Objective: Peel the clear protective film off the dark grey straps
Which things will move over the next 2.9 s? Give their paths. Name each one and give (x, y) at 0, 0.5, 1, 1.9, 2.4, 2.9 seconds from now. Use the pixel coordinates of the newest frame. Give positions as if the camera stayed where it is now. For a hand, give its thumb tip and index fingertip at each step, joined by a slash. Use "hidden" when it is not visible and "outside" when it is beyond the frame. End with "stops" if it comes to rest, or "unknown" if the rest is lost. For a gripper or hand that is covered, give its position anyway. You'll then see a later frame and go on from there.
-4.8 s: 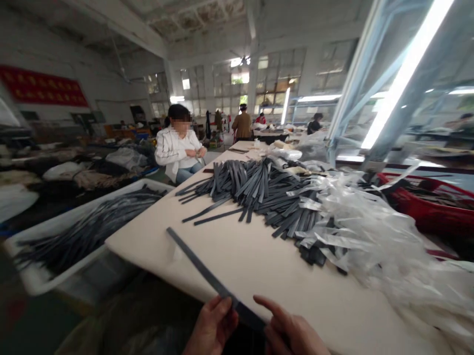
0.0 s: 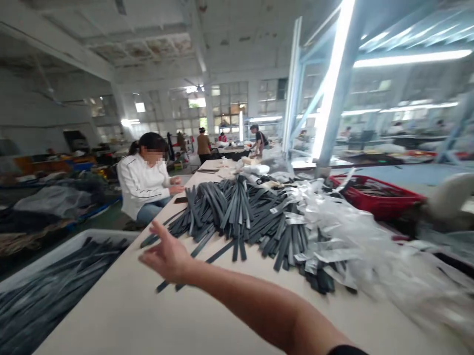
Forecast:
dark grey strap: (216, 255) (216, 255) (216, 255) (243, 290) (242, 282) (250, 315)

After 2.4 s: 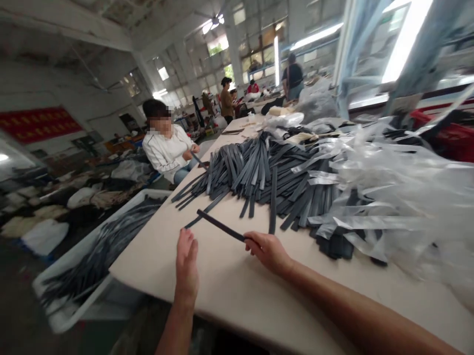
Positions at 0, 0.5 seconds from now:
dark grey strap: (241, 238) (240, 263)
left hand: (195, 243)/(184, 232) (225, 256)/(232, 250)
right hand: (247, 243)/(242, 245) (240, 269)/(230, 259)

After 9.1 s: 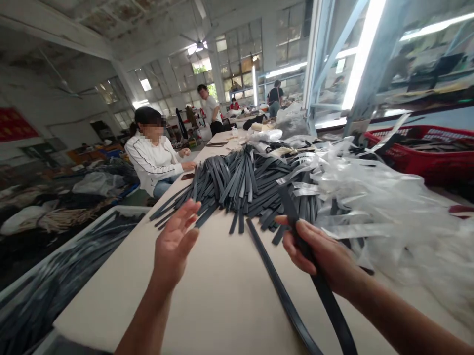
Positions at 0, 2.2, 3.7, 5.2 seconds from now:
dark grey strap: (326, 294) (282, 315) (270, 286) (240, 315)
clear plastic film sleeve: hidden (404, 256) (233, 255) (215, 292)
left hand: (191, 227)/(191, 204) (452, 294)/(407, 291) (235, 256)/(229, 232) (195, 317)/(200, 316)
right hand: (297, 221)/(277, 221) (273, 253)/(267, 263) (270, 271)/(251, 270) (243, 215)/(237, 214)

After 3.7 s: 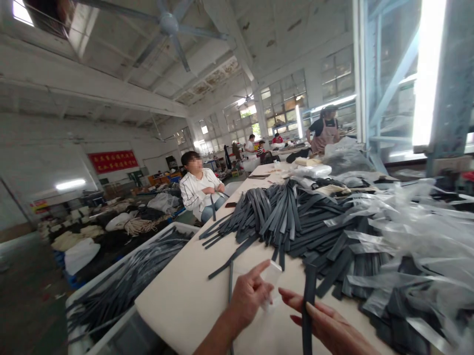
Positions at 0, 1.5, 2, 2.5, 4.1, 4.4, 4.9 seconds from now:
dark grey strap: (307, 320) (275, 335) (271, 340) (271, 336) (308, 283) outside outside
clear plastic film sleeve: (270, 283) (252, 313) (250, 290) (241, 290) (175, 286) (190, 321) (199, 321)
left hand: (273, 282)/(268, 260) (235, 329)/(238, 332) (220, 322)/(227, 313) (210, 314)/(216, 310) (190, 299)/(193, 298) (218, 326)/(222, 323) (231, 336)/(231, 330)
right hand: (306, 303)/(288, 300) (280, 243)/(275, 243) (277, 245)/(274, 244) (272, 248)/(266, 249) (298, 293)/(302, 314) outside outside

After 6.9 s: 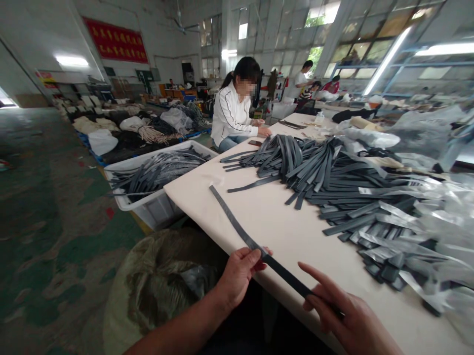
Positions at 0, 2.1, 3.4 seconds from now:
dark grey strap: (281, 271) (245, 319) (305, 313)
clear plastic film sleeve: (233, 221) (238, 299) (301, 327)
left hand: (265, 254)/(271, 256) (230, 203)/(232, 198) (316, 297)/(318, 308)
right hand: (304, 291)/(291, 263) (343, 328)/(323, 332) (326, 280)/(304, 271)

